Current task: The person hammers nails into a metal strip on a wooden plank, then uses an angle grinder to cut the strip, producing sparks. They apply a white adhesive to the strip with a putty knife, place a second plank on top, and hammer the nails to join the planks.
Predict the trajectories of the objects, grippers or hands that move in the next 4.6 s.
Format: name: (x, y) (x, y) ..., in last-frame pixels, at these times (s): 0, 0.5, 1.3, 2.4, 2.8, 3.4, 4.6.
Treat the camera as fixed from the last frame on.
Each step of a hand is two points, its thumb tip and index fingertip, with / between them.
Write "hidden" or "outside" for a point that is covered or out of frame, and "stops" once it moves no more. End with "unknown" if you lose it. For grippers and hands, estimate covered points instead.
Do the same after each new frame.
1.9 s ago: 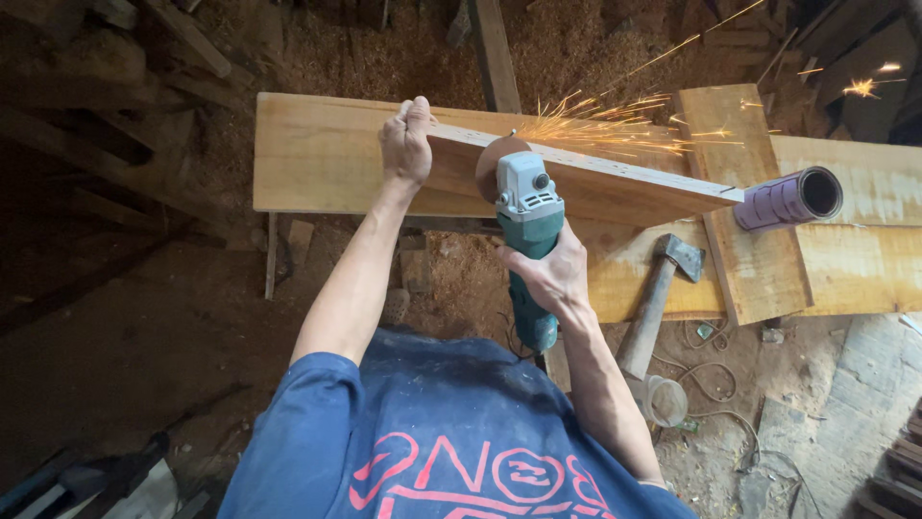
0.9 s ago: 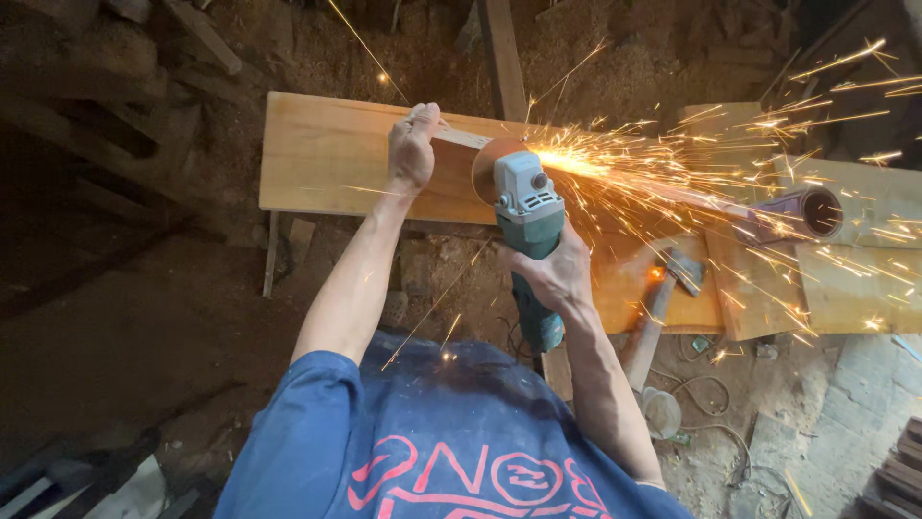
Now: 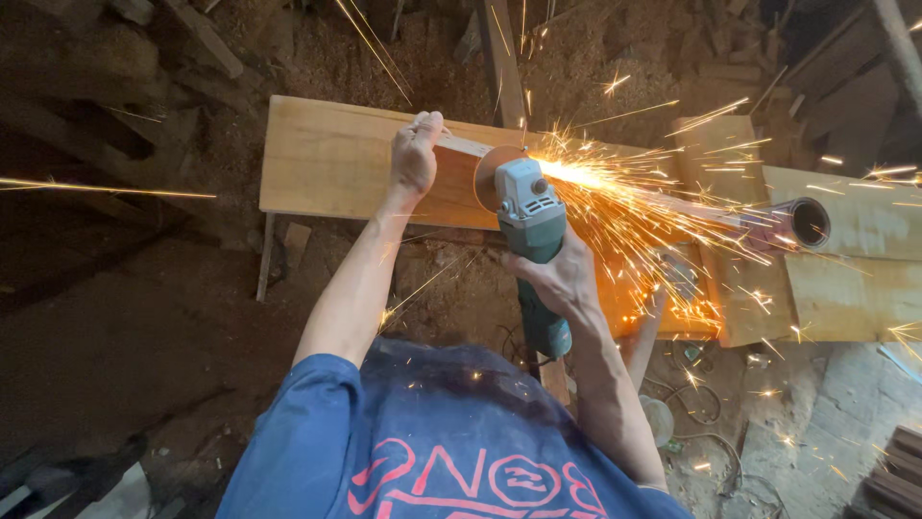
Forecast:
teal angle grinder: (533, 238) (562, 235) (545, 230) (558, 237) (558, 240) (701, 346) (633, 428)
short wooden plank with nails in its edge: (579, 199) (596, 208) (588, 197) (604, 202) (607, 206) (558, 199) (579, 244)
left hand: (432, 113)/(444, 138) (433, 114)/(444, 143) (436, 114)/(446, 138) (441, 117)/(450, 138) (440, 117)/(451, 140) (440, 112)/(427, 135) (567, 450)/(597, 426)
right hand: (510, 258)/(529, 218) (532, 247)/(566, 221) (514, 246)/(552, 219) (529, 250)/(565, 227) (536, 251)/(571, 226) (724, 346)/(701, 331) (677, 431)/(651, 415)

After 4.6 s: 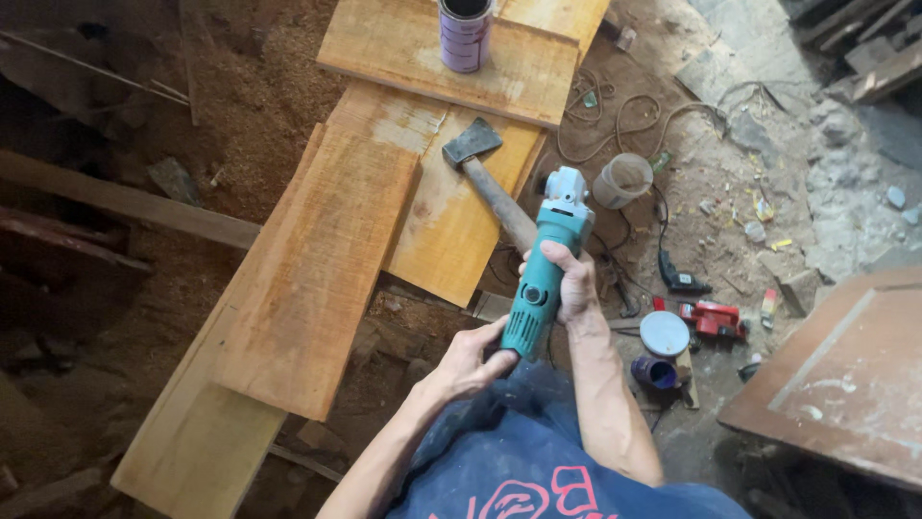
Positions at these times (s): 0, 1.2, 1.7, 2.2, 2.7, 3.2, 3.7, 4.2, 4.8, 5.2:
teal angle grinder: (549, 262) (642, 298) (601, 271) (583, 272) stops
white plastic bucket: (622, 180) (622, 180) (622, 180) (622, 180) (622, 180) (622, 180) (672, 136) (708, 200) (736, 116) (447, 212)
narrow metal putty knife: hidden hidden hidden hidden (615, 177) (615, 177) (615, 177) (657, 278) (670, 149) (473, 140)
left hand: (512, 361)/(515, 311) (632, 314)/(616, 308) (592, 296)/(580, 298) (590, 303)/(579, 304) (609, 298)/(599, 298) (580, 287)/(569, 289) (607, 310)/(595, 311) (647, 251)/(623, 244) (668, 176)/(623, 154) (412, 275)/(399, 272)
right hand: (548, 245)/(533, 250) (625, 305)/(650, 299) (582, 287)/(608, 279) (576, 290)/(595, 285) (595, 316)/(597, 320) (618, 228)/(629, 222) (613, 192)/(616, 191) (673, 280)/(670, 281) (709, 179)/(714, 191) (496, 176)/(505, 178)

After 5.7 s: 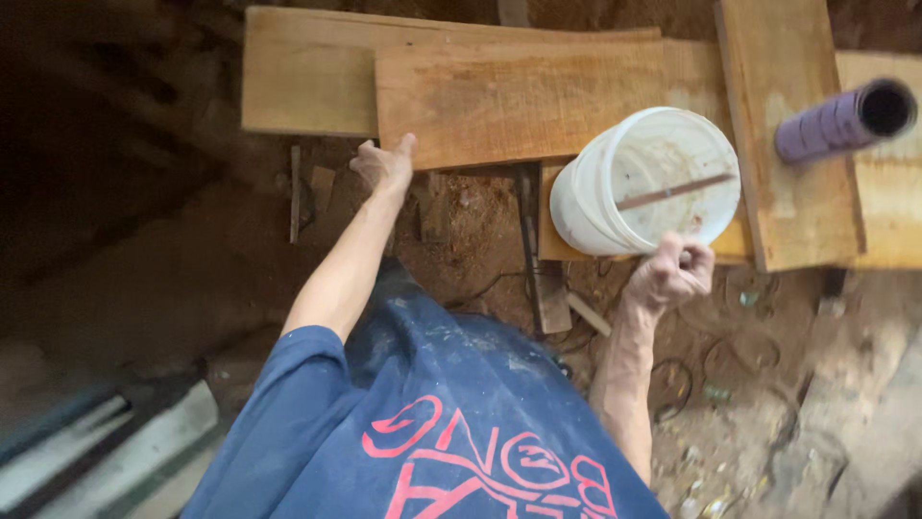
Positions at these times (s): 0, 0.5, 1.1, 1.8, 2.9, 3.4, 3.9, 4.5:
short wooden plank with nails in its edge: (519, 104) (551, 134) (505, 156) (505, 156) (505, 156) (505, 156) (506, 168) (493, 162)
white plastic bucket: (648, 183) (745, 270) (725, 289) (822, 255) (832, 251) (771, 235) stops
narrow metal putty knife: (674, 190) (745, 271) (694, 286) (701, 255) (751, 271) (733, 260) (637, 243) (676, 243)
left hand: (409, 140)/(374, 149) (418, 130)/(399, 124) (635, 264)/(625, 232) (775, 236)/(815, 208) (737, 224)/(724, 205) (385, 146)/(339, 131) (375, 67)/(382, 99) (302, 87)/(340, 97)
right hand: (675, 237)/(673, 247) (718, 323)/(756, 338) (734, 297)/(732, 275) (787, 301)/(789, 294) (813, 317)/(826, 318) (719, 286)/(732, 291) (629, 260)/(635, 254) (695, 282)/(702, 274)

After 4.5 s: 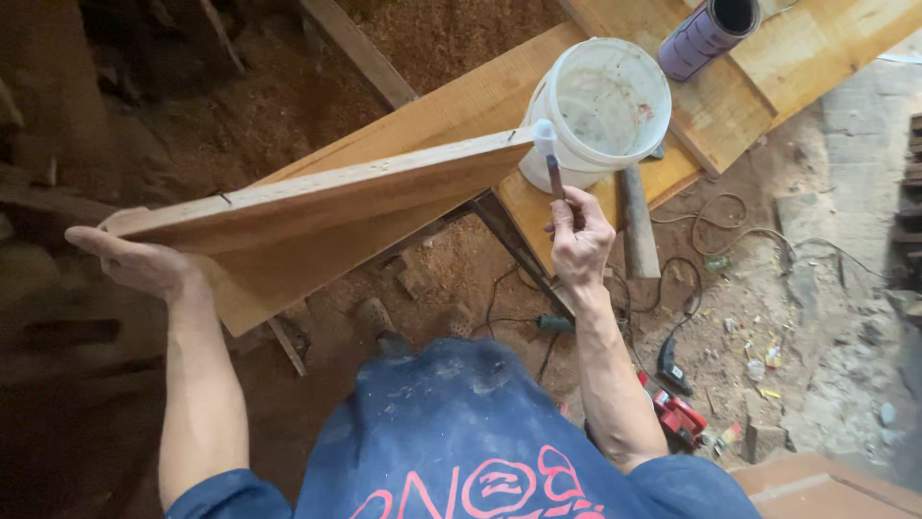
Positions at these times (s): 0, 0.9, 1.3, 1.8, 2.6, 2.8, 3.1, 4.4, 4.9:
narrow metal putty knife: (553, 170) (556, 149) (563, 176) (527, 170) (502, 158) (483, 168) (449, 190) (473, 175) (448, 159)
left hand: (73, 242)/(136, 227) (95, 245)/(149, 228) (94, 259)/(143, 226) (96, 247)/(149, 221) (94, 250)/(146, 221) (92, 249)/(142, 220) (88, 249)/(137, 219) (99, 251)/(141, 226) (100, 259)/(139, 230)
right hand: (558, 201)/(561, 190) (588, 167)/(582, 159) (580, 190)/(576, 181) (549, 179)/(542, 174) (525, 177)/(520, 169) (507, 185)/(497, 177) (481, 204)/(474, 194) (502, 185)/(494, 179) (479, 180)/(472, 171)

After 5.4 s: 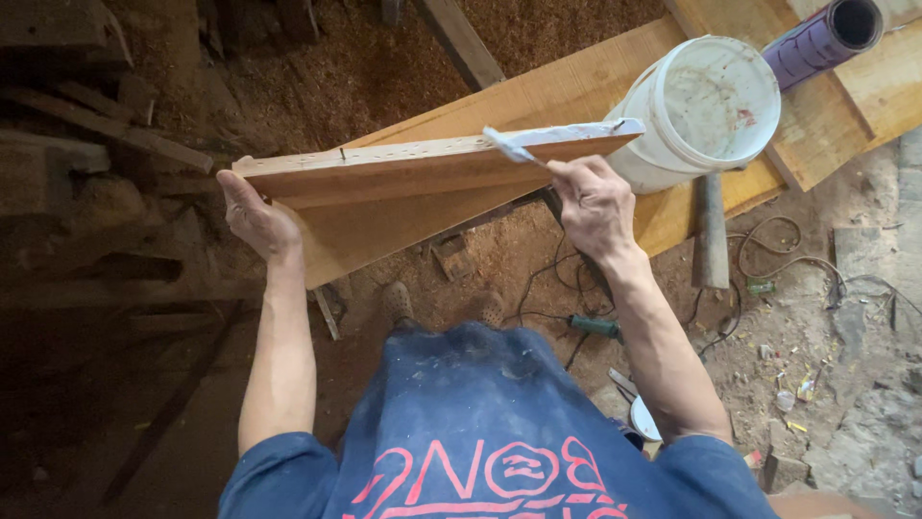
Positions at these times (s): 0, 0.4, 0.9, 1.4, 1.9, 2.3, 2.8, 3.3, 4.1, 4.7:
narrow metal putty knife: (530, 157) (520, 150) (515, 136) (524, 135) (587, 125) (567, 123) (461, 159) (422, 184) (428, 183) (320, 235)
left hand: (222, 179)/(251, 158) (216, 175)/(252, 159) (234, 169)/(247, 148) (299, 183)/(259, 171) (294, 187)/(268, 180) (285, 187)/(259, 179) (304, 192)/(274, 183) (303, 196)/(272, 185) (311, 200)/(275, 187) (310, 200)/(274, 184)
right hand: (559, 174)/(555, 160) (545, 171)/(542, 156) (534, 163)/(535, 148) (528, 171)/(527, 157) (596, 162)/(603, 144) (576, 165)/(580, 150) (463, 200)/(469, 182) (427, 224)/(432, 202) (432, 224)/(438, 200) (336, 262)/(333, 239)

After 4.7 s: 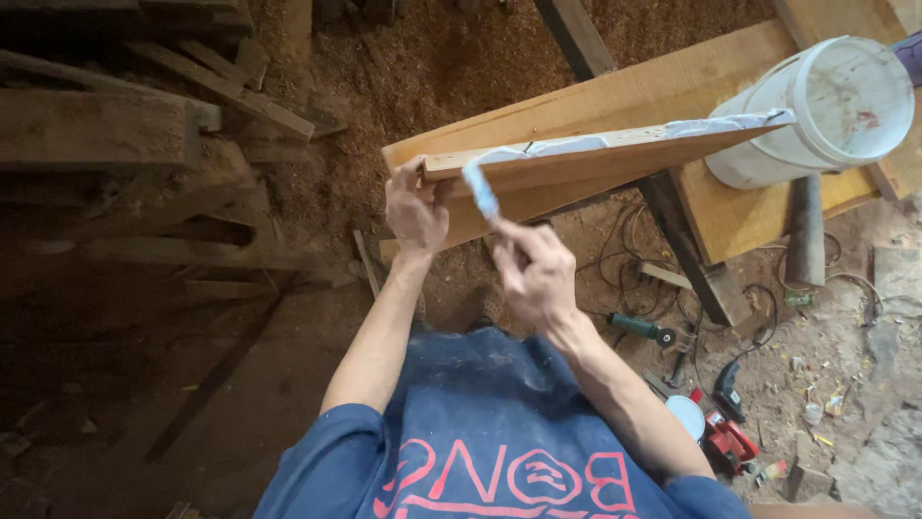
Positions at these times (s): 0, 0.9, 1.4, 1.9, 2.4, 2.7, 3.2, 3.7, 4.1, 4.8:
narrow metal putty knife: (488, 209) (446, 191) (487, 187) (510, 159) (473, 200) (541, 165) (614, 147) (600, 155) (510, 202) (480, 183)
right hand: (500, 238)/(500, 214) (461, 233)/(460, 206) (487, 226)/(493, 201) (506, 205)/(515, 182) (487, 233)/(489, 207) (553, 211)/(554, 183) (604, 191)/(616, 170) (602, 194)/(607, 167) (521, 243)/(522, 217) (497, 221)/(500, 192)

